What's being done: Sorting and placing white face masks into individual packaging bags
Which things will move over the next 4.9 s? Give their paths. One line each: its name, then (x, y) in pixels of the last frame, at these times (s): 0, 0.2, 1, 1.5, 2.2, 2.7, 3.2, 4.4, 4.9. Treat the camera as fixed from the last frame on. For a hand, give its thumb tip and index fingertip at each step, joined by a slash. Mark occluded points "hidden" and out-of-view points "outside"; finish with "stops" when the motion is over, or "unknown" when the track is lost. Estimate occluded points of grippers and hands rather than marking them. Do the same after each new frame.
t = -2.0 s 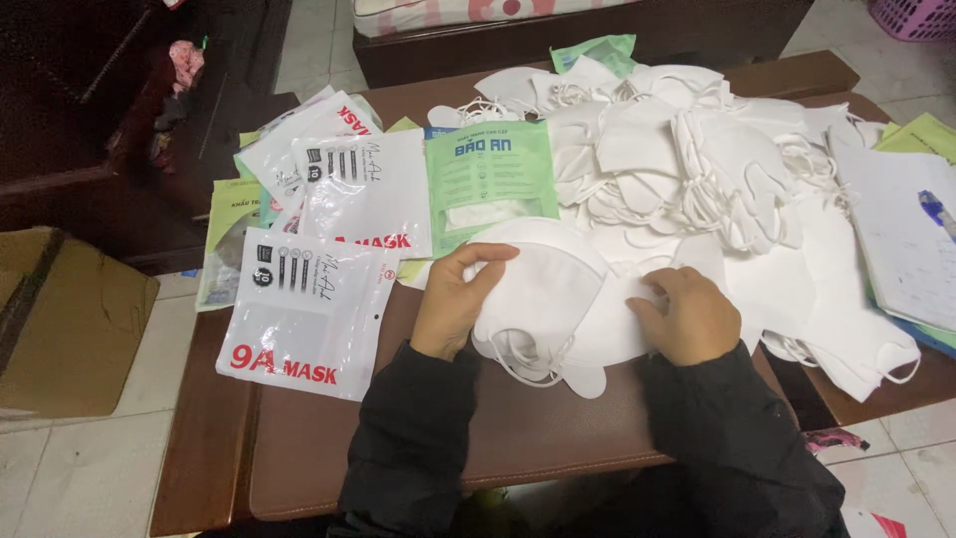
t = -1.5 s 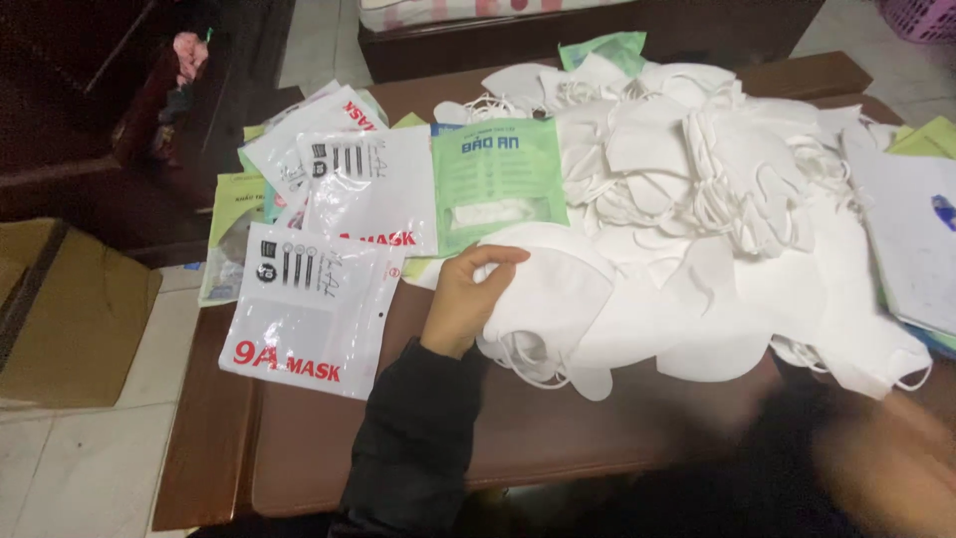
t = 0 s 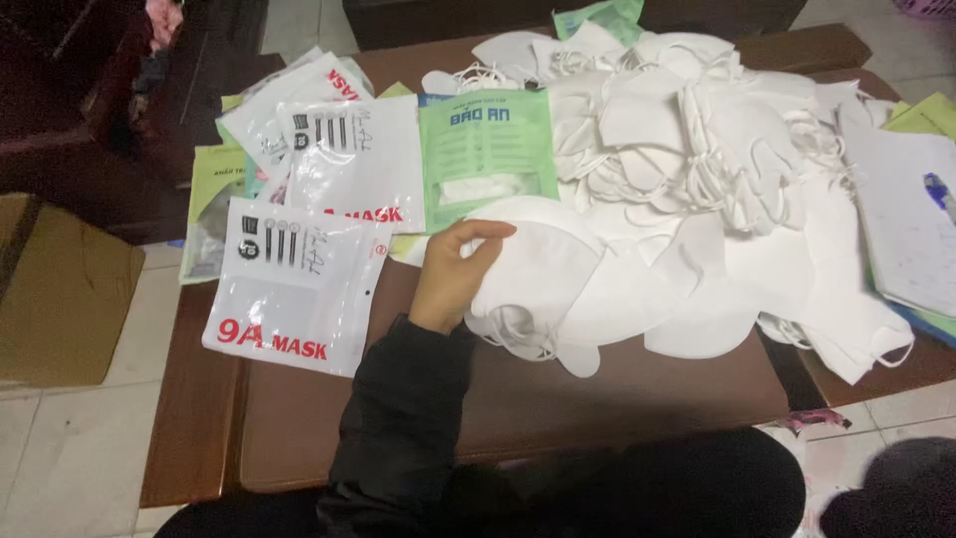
stack of white face masks: (535, 275) (526, 268) (511, 259) (514, 256) (562, 323) (561, 293) (554, 278) (506, 239) (504, 232)
white folded face mask: (615, 296) (615, 296) (615, 296) (640, 258) (590, 330) (577, 290) (561, 283) hidden hidden
white folded face mask: hidden hidden hidden hidden hidden hidden hidden (597, 303) (615, 272)
left hand: (500, 240)/(511, 227) (485, 234)/(497, 222) (479, 231)/(485, 216) (478, 231)/(490, 216) (577, 299)/(577, 288) (534, 240)/(544, 244) (512, 234)/(517, 239) (468, 224)/(467, 209) (472, 220)/(472, 206)

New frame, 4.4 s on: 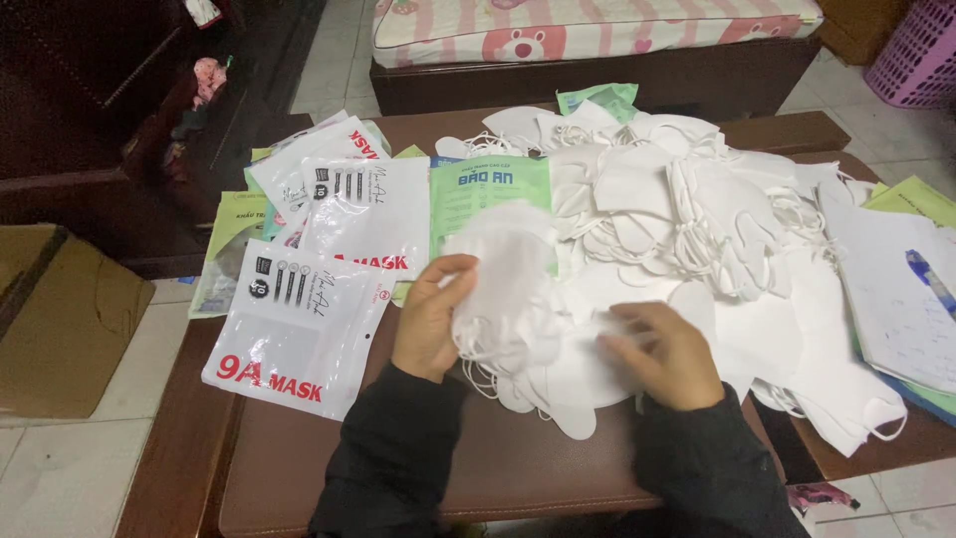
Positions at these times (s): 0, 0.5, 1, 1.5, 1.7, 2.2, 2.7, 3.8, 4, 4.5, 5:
stack of white face masks: (503, 291) (502, 284) (545, 353) (465, 276) (471, 273) (492, 280) (508, 311) (510, 306) (510, 306) (508, 313) (531, 334)
white folded face mask: (590, 359) (607, 329) (560, 346) hidden hidden hidden hidden hidden hidden hidden hidden
bunch of white face masks: hidden hidden hidden (540, 346) (539, 346) (630, 309) (599, 321) (611, 311) (606, 326) (595, 331) (569, 333)
left hand: (468, 276)/(468, 262) (472, 272)/(472, 259) (552, 315)/(549, 339) (442, 266)/(385, 219) (444, 263)/(443, 247) (460, 269)/(465, 253) (512, 291)/(512, 270) (494, 274)/(501, 284) (496, 273)/(503, 284) (501, 273)/(505, 279) (545, 301)/(538, 298)
right hand: (602, 339)/(615, 306) (643, 320)/(645, 310) (544, 360)/(537, 342) (545, 347)/(581, 282) (549, 340)/(571, 293) (672, 292)/(677, 268) (641, 294)/(639, 282) (655, 284)/(651, 272) (648, 298)/(648, 287) (637, 293)/(631, 285) (633, 292)/(624, 290)

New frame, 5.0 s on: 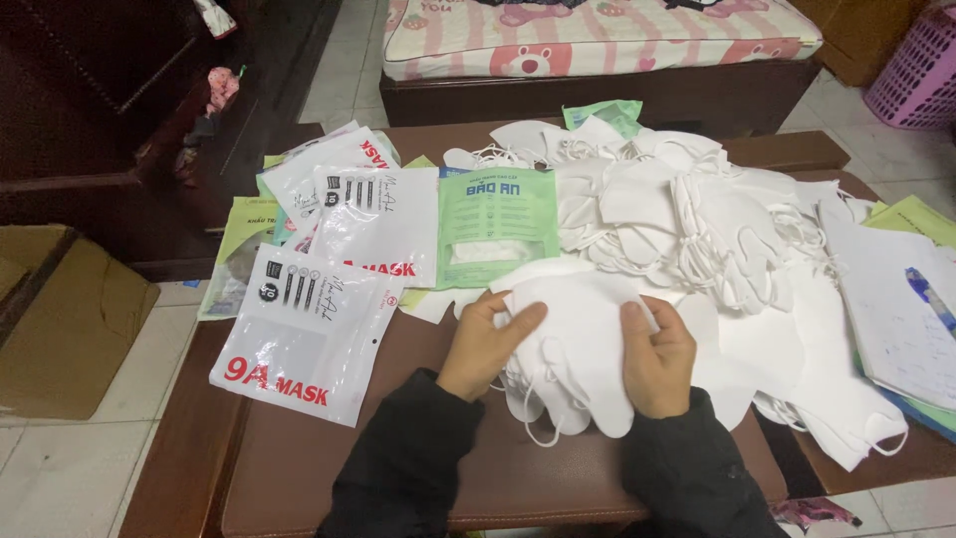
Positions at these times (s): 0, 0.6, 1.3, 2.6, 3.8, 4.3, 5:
stack of white face masks: (538, 344) (491, 297) (540, 333) (527, 325) (538, 331) (535, 331) (543, 345)
white mask with cut-out ear loops: hidden hidden hidden (648, 348) (560, 304) (554, 302) (582, 408)
left hand: (552, 312)/(545, 308) (443, 261)/(452, 247) (500, 290)/(505, 285) (509, 290)/(497, 277) (521, 296)/(499, 270) (503, 289)/(494, 268) (524, 305)/(530, 290)
right hand: (638, 305)/(629, 302) (548, 360)/(571, 298) (595, 322)/(598, 313) (694, 308)/(709, 296) (583, 338)/(629, 288) (591, 349)/(622, 297) (609, 372)/(607, 344)

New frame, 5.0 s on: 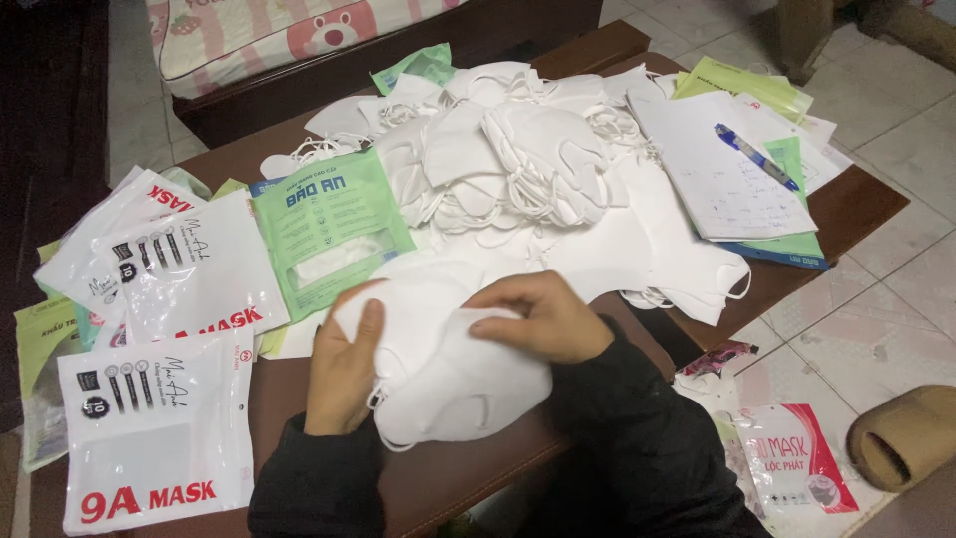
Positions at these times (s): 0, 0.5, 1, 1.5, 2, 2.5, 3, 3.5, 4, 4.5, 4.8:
stack of white face masks: (411, 329) (415, 339) (378, 313) (375, 310) (402, 324) (373, 313) (394, 323) (398, 317) (368, 326) (347, 308) (349, 310)
white mask with cut-out ear loops: (466, 374) (419, 369) (374, 328) (375, 320) hidden hidden hidden hidden hidden hidden hidden
white folded face mask: hidden hidden hidden (474, 254) (414, 309) (370, 295) (391, 308) (400, 305) hidden hidden hidden
white folded face mask: hidden hidden hidden hidden hidden (471, 270) (471, 270) (471, 249) (366, 295) (341, 292) (338, 300)
small bundle of white face masks: hidden hidden hidden hidden hidden hidden hidden hidden hidden (431, 339) (455, 282)
left hand: (371, 299)/(378, 279) (402, 339)/(359, 260) (331, 309)/(328, 306) (332, 309)/(341, 304) (377, 306)/(364, 270) (320, 305)/(313, 297) (345, 307)/(344, 298) (342, 305)/(348, 290) (303, 299)/(298, 295) (286, 306)/(232, 287) (289, 304)/(259, 288)
right hand: (476, 329)/(466, 302) (458, 292)/(451, 281) (434, 338)/(432, 281) (508, 271)/(496, 230) (435, 338)/(404, 302) (477, 290)/(496, 232) (489, 284)/(497, 254) (516, 242)/(517, 232) (448, 291)/(456, 258) (430, 336)/(441, 246) (478, 276)/(492, 211)

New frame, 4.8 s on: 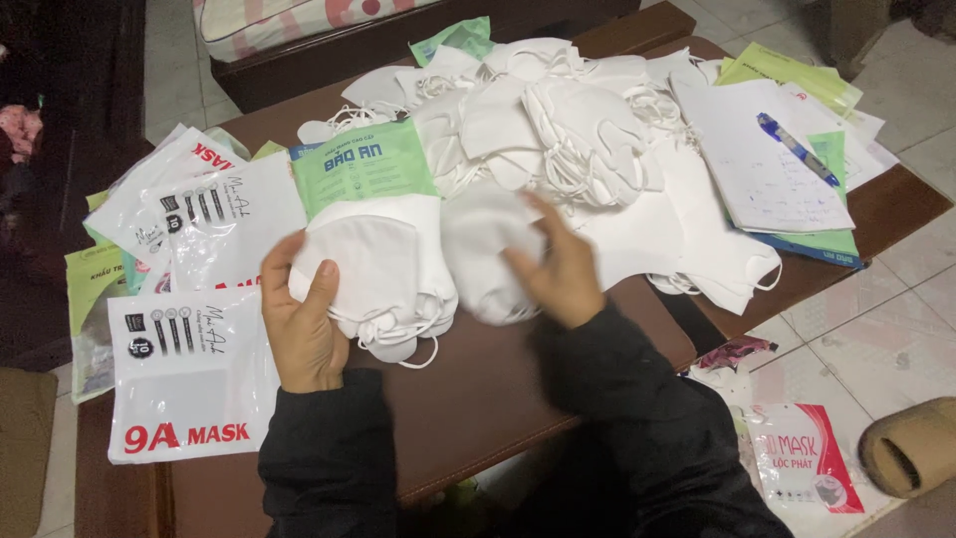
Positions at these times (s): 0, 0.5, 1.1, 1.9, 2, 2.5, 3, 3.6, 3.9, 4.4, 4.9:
stack of white face masks: (381, 276) (428, 298) (446, 315) (445, 306) (445, 305) (444, 306) (449, 317) (454, 333) (455, 326) (435, 304) (442, 313)
small bundle of white face masks: (490, 254) (530, 236) (531, 221) stops
white folded face mask: hidden hidden hidden (526, 241) (523, 243) (509, 271) (465, 284) (454, 322) (455, 317) (435, 289) hidden
white folded face mask: hidden hidden hidden hidden hidden hidden hidden (515, 248) (515, 248) (511, 266) (469, 265)
left hand: (326, 266)/(298, 249) (395, 275)/(394, 257) (427, 270)/(430, 279) (412, 262)/(410, 266) (412, 263)/(409, 266) (414, 264)/(415, 268) (395, 262)/(415, 256) (456, 289)/(446, 268) (457, 299)/(453, 270) (398, 273)/(394, 253) (385, 260)/(400, 249)
right hand: (508, 253)/(525, 190) (566, 229)/(575, 218) (485, 265)/(491, 255) (560, 236)/(571, 205) (558, 239)/(570, 206) (539, 255)/(540, 214) (501, 259)/(499, 244) (468, 281)/(458, 267) (478, 269)/(471, 265) (532, 264)/(546, 229) (526, 245)/(526, 238)

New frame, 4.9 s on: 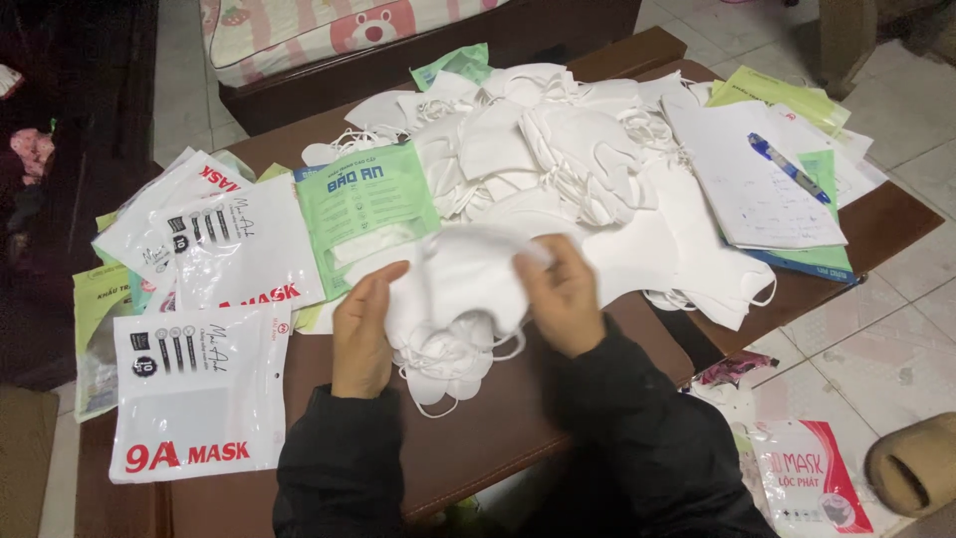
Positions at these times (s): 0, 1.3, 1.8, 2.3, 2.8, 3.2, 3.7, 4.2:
stack of white face masks: (441, 329) (397, 306) (385, 303) (412, 308) (377, 295) (388, 298) stops
white folded face mask: (466, 281) (400, 296) (386, 293) hidden hidden hidden hidden hidden
white folded face mask: hidden (465, 303) (471, 245) (419, 296) (377, 286) (388, 290) (385, 289) hidden
left hand: (384, 277)/(399, 266) (363, 288)/(359, 274) (348, 283)/(314, 245) (342, 280)/(349, 243) (351, 284)/(286, 245) (360, 284)/(300, 245) (356, 292)/(301, 251) (367, 291)/(321, 247)
right hand: (522, 261)/(521, 254) (457, 320)/(467, 278) (514, 255)/(518, 242) (459, 295)/(464, 277) (450, 317)/(457, 269) (453, 324)/(457, 289) (467, 307)/(469, 295) (496, 286)/(507, 251)

